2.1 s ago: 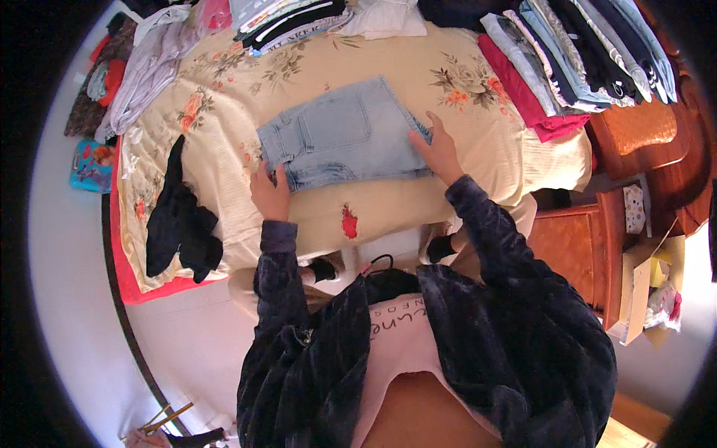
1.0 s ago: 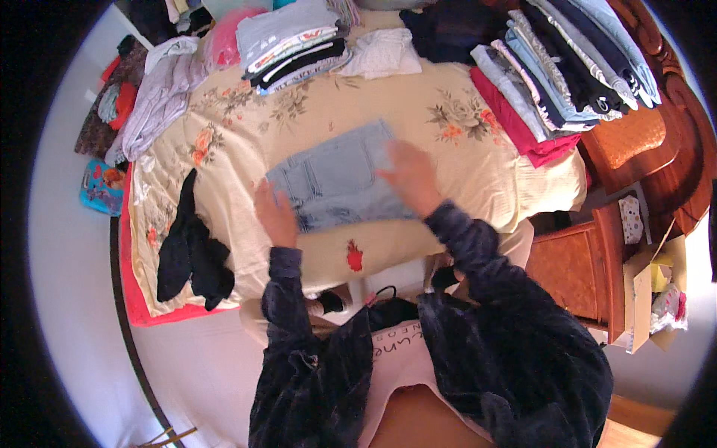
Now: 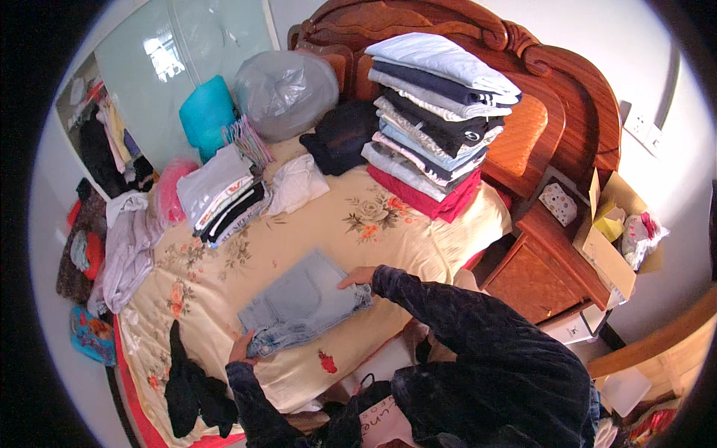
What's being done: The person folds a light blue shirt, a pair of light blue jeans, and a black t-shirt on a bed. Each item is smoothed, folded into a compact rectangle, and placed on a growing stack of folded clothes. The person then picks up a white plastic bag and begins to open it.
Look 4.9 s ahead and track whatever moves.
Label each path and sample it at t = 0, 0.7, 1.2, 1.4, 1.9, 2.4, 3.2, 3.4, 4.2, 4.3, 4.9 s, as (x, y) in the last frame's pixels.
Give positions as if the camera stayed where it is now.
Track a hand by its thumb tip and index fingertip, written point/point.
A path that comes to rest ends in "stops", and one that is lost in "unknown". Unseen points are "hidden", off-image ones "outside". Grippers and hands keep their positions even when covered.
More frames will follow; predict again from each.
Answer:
light blue folded jeans: (303, 302) outside (483, 55) (487, 54) (454, 52) stops
black t-shirt with white print: (195, 394) (195, 394) (195, 394) (195, 394) (195, 394) (188, 375) (201, 406) (298, 361) (287, 318) (280, 313) (216, 287)
yellow floral bed sheet: (291, 246) (291, 246) (291, 246) (291, 246) (291, 246) (291, 246) (291, 246) (291, 246) (252, 321) (254, 322) (264, 322)
left hand: (251, 324)/(257, 319) outside (465, 29)/(455, 14) (475, 51)/(475, 44) (401, 143)/(382, 111) (229, 379)/(203, 377) (186, 356)/(187, 339) (377, 319)/(375, 292) (212, 412)/(210, 418) (213, 406)/(212, 412) (207, 429)/(209, 437)
right hand: (347, 281)/(351, 277) (527, 18)/(518, 20) (517, 55)/(515, 74) (506, 27)/(502, 17) (478, 40)/(477, 39) (444, 48)/(439, 42) (320, 321)/(302, 344) (329, 283)/(305, 301) (201, 238)/(209, 210) (195, 237)/(203, 209) (184, 261)/(186, 235)

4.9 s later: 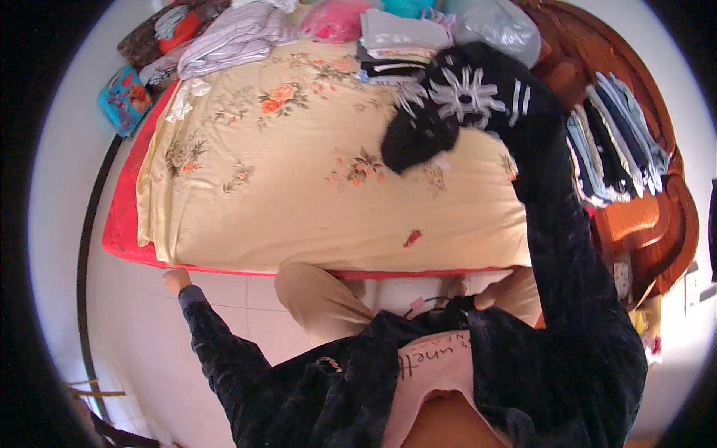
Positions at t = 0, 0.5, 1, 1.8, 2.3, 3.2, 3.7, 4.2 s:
black t-shirt with white print: (470, 101) (457, 187) (454, 182) (541, 164) (406, 185) (456, 183) (530, 249) (523, 59)
yellow floral bed sheet: (336, 179) (235, 153) stops
left hand: (179, 252)/(174, 262) (437, 275)/(444, 255) (409, 245)/(411, 230) (362, 110)/(373, 99) (268, 210)/(258, 198) (247, 249)/(242, 236) (276, 268)/(268, 259) outside
right hand: (405, 53)/(406, 40) (506, 186)/(495, 190) (506, 201)/(512, 193) (566, 166)/(563, 170) (509, 138)/(503, 140) (549, 159)/(540, 150) (629, 255)/(621, 253) (648, 57)/(641, 71)

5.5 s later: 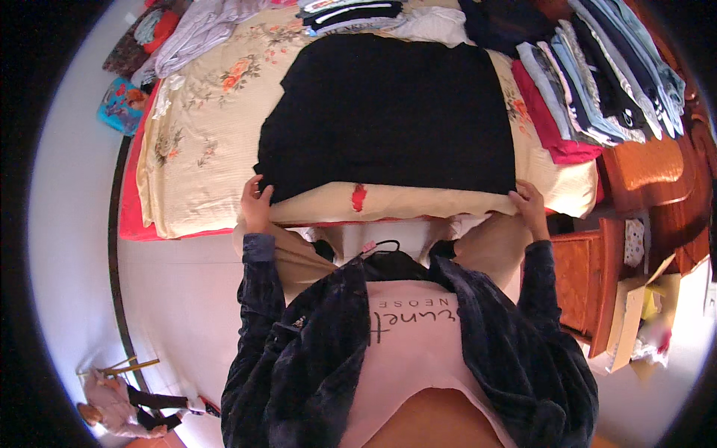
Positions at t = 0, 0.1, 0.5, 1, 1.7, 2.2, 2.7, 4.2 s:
black t-shirt with white print: (387, 118) (389, 117) (397, 116) (406, 125) (401, 137) (399, 118) (395, 129) (405, 117)
left hand: (270, 186)/(259, 173) (269, 186)/(255, 174) (262, 194)/(262, 189) (278, 218)/(275, 210) (330, 51)/(326, 52) (305, 37)/(305, 40) (307, 49)/(309, 42) (291, 169)/(293, 155)
right hand: (515, 187)/(520, 180) (512, 185)/(516, 182) (532, 183)/(534, 187) (527, 211)/(530, 215) (487, 66)/(501, 73) (489, 48)/(490, 43) (492, 56)/(491, 60) (512, 175)/(521, 181)

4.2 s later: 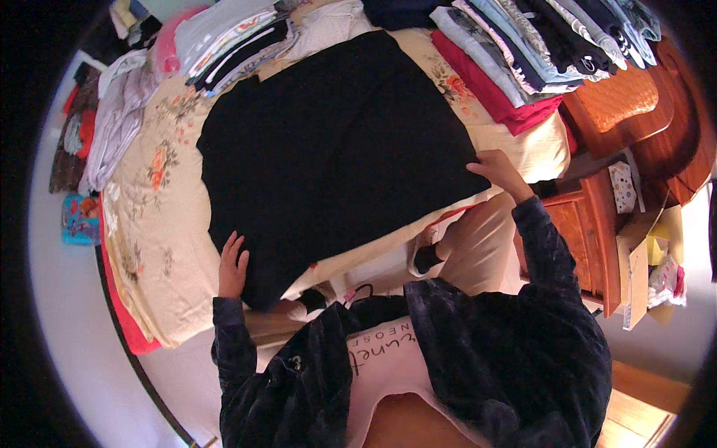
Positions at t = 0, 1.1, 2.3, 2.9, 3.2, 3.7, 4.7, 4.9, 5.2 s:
black t-shirt with white print: (330, 157) (298, 194) (306, 174) (308, 176) (309, 175) (306, 175) (306, 165) (315, 156) (322, 155)
left hand: (246, 254)/(241, 238) (288, 333)/(284, 329) (216, 226)/(211, 220) (224, 227)/(216, 225) (226, 225)/(219, 225) (211, 232)/(211, 235) (239, 263)/(239, 260) (249, 261)/(238, 255) (253, 231)/(239, 226)
right hand: (471, 166)/(483, 167) (362, 295)/(325, 244) (305, 306)/(289, 311) (303, 313)/(289, 314) (305, 314)/(289, 314) (301, 316)/(287, 315) (260, 182)/(264, 167) (371, 182)/(375, 167) (448, 217)/(448, 193)

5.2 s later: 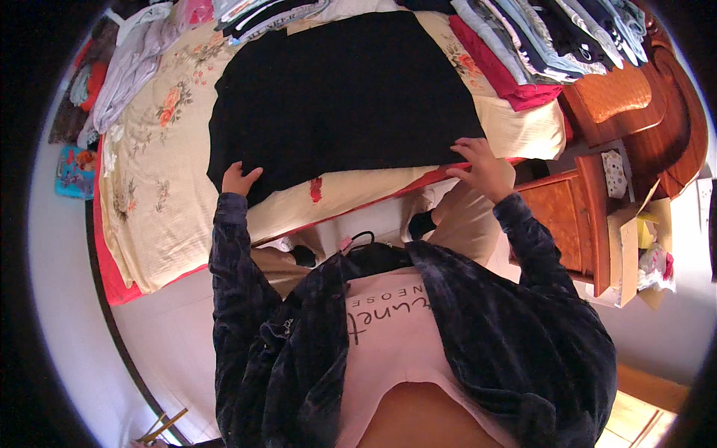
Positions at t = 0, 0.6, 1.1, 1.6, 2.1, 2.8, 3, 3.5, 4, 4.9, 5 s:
black t-shirt with white print: (342, 101) (345, 106) (348, 111) (355, 90) (334, 97) (310, 118) (305, 118) (316, 108) (327, 92) (331, 97) (333, 98)
left hand: (259, 167)/(245, 164) (246, 229)/(242, 217) (246, 234)/(242, 218) (224, 151)/(213, 138) (240, 165)/(227, 156) (248, 202)/(240, 182) (245, 197)/(237, 187) (239, 168)/(232, 166) (236, 179)/(231, 173) (240, 185)/(239, 172) (240, 185)/(239, 172)
right hand: (453, 171)/(455, 148) (486, 151)/(478, 147) (494, 160)/(491, 155) (479, 99)/(480, 97) (463, 108)/(467, 93) (253, 128)/(252, 127) (264, 103)/(253, 101) (254, 101)/(247, 99) (314, 128)/(312, 126) (283, 122)/(278, 113) (299, 101)/(294, 93)

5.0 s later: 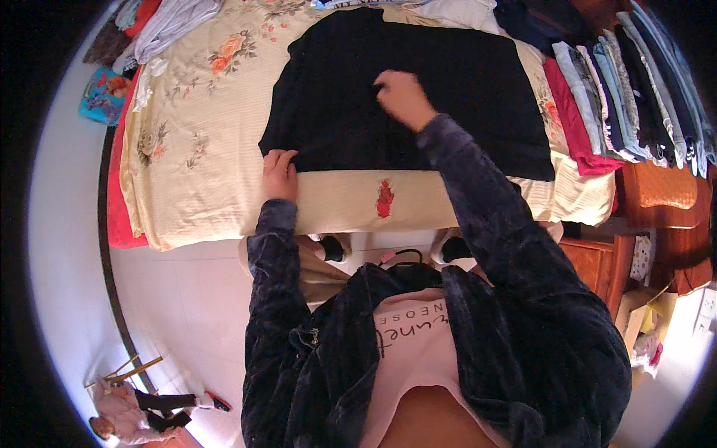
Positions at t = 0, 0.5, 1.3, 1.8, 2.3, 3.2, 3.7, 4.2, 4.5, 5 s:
black t-shirt with white print: (409, 99) (406, 100) (407, 94) (404, 92) (410, 97) (410, 97) (409, 109) (409, 113) (421, 109) (418, 116)
left hand: (290, 165)/(294, 152) (288, 167)/(288, 158) (285, 162)/(276, 151) (282, 162)/(274, 152) (324, 153)/(318, 127) (300, 72)/(296, 69) (293, 38)/(287, 47) (311, 37)/(306, 36) (307, 54)/(306, 48) (302, 82)/(307, 73)
right hand: (381, 95)/(377, 84) (383, 84)/(400, 81) (399, 140)/(393, 132) (413, 160)/(403, 152) (414, 100)/(423, 101) (478, 82)/(479, 75) (496, 43)/(496, 33) (500, 46)/(499, 37) (517, 66)/(516, 63) (520, 88)/(514, 81)

